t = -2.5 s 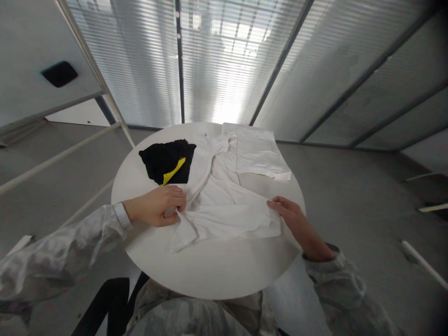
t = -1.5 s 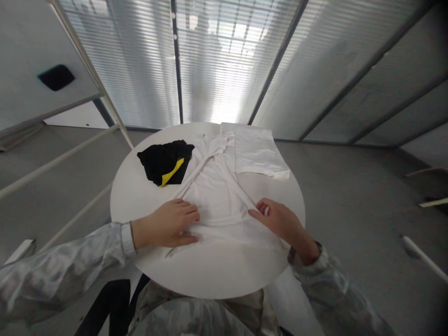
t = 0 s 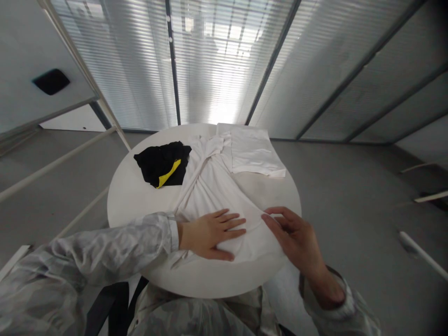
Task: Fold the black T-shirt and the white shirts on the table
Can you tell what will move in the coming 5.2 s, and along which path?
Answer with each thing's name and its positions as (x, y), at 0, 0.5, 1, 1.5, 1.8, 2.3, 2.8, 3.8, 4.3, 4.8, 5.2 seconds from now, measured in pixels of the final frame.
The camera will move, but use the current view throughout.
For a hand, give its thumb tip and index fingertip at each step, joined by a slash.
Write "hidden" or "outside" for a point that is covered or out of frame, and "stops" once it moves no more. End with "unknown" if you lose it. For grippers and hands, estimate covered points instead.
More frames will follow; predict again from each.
left hand: (256, 262)/(272, 232) (225, 292)/(252, 274) (231, 223)/(242, 213) (225, 224)/(244, 206) (219, 198)/(221, 188) (201, 210)/(197, 210) (200, 193)/(195, 199) (206, 217)/(206, 211) (228, 240)/(229, 231) (216, 267)/(221, 248) (211, 254)/(210, 256)
right hand: (287, 216)/(287, 216) (248, 232)/(247, 235) (228, 275)/(225, 267) (248, 244)/(244, 216) (249, 240)/(245, 218) (227, 199)/(218, 186) (218, 180)/(211, 179) (217, 243)/(209, 229) (246, 205)/(239, 205) (221, 180)/(220, 180) (232, 170)/(227, 171)

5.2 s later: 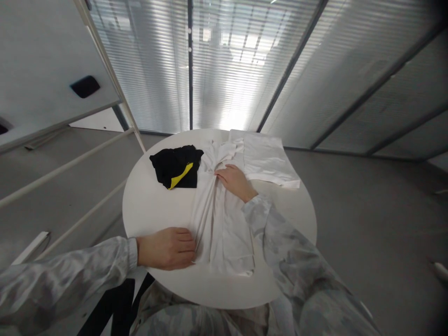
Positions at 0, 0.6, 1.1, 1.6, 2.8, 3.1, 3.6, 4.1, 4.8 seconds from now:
left hand: (216, 260)/(215, 262) (227, 186)/(227, 180) (234, 150)/(228, 149) (225, 140)/(222, 139) (238, 177)/(239, 173) (238, 177)/(239, 172) (238, 195)/(243, 173) (210, 244)/(225, 231) (222, 231)/(227, 237)
right hand: (242, 175)/(236, 176) (238, 206)/(233, 204) (241, 204)/(239, 204) (245, 196)/(243, 197) (232, 245)/(230, 243) (234, 246)/(234, 248) (247, 263)/(234, 246) (275, 240)/(263, 234) (277, 252)/(266, 252)

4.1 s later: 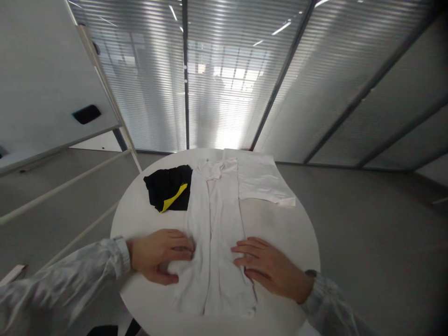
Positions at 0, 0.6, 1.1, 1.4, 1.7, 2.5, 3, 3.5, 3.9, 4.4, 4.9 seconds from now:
white shirt: (215, 231) (216, 232) (213, 229) (211, 226) (212, 222) stops
left hand: (201, 279)/(218, 261) (213, 263)/(219, 269) (218, 239)/(223, 247) (221, 234)/(220, 231) (216, 226)/(215, 221) (216, 244)/(210, 241) (218, 225)/(215, 220) (219, 236)/(215, 233) (224, 233)/(221, 232) (227, 233)/(215, 236) (218, 243)/(218, 237)
right hand: (272, 270)/(259, 264) (274, 286)/(263, 286) (263, 249)/(259, 256) (257, 245)/(255, 239) (259, 235)/(255, 227) (256, 252)/(264, 251) (258, 237)/(261, 234) (257, 234)/(255, 220) (259, 235)/(261, 235) (255, 239)/(254, 236) (251, 242)/(252, 235)

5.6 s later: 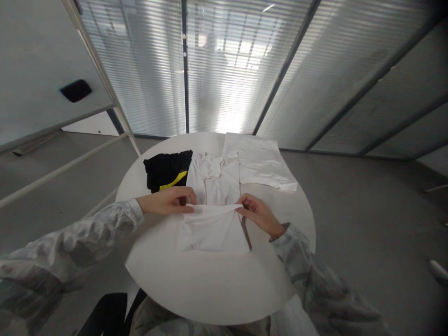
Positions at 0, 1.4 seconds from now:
left hand: (217, 212)/(217, 207) (219, 199)/(213, 194)
right hand: (259, 208)/(262, 207) (255, 206)/(257, 198)

